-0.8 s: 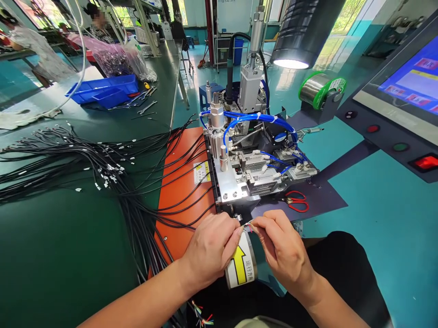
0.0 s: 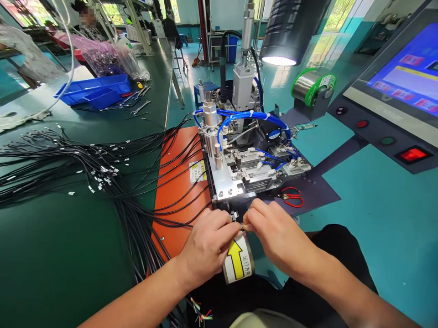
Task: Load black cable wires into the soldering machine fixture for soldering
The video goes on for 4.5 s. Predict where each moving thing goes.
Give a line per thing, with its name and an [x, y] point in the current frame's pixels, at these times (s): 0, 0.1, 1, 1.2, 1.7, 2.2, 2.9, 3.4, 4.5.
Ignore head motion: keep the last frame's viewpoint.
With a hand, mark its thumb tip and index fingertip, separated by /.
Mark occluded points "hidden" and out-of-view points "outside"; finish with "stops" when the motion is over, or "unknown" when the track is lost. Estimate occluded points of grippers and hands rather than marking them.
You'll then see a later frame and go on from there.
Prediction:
black cable with colored wire ends: [241, 227] [241, 227] [241, 224] [242, 223] [241, 222] [242, 223] [241, 221] [233, 217] [231, 216]
left hand: [238, 233]/[241, 235] [238, 233]/[245, 233] [237, 226]/[242, 230] [236, 226]/[241, 230] [236, 226]/[239, 231] [236, 227]/[240, 232] [235, 226]/[240, 225] [215, 229]/[232, 219] [214, 227]/[231, 219]
right hand: [251, 222]/[250, 233] [251, 222]/[251, 233] [256, 216]/[249, 214] [254, 226]/[249, 215] [254, 222]/[248, 224] [250, 218]/[249, 224] [248, 213]/[247, 223] [242, 209]/[242, 219] [242, 210]/[241, 218]

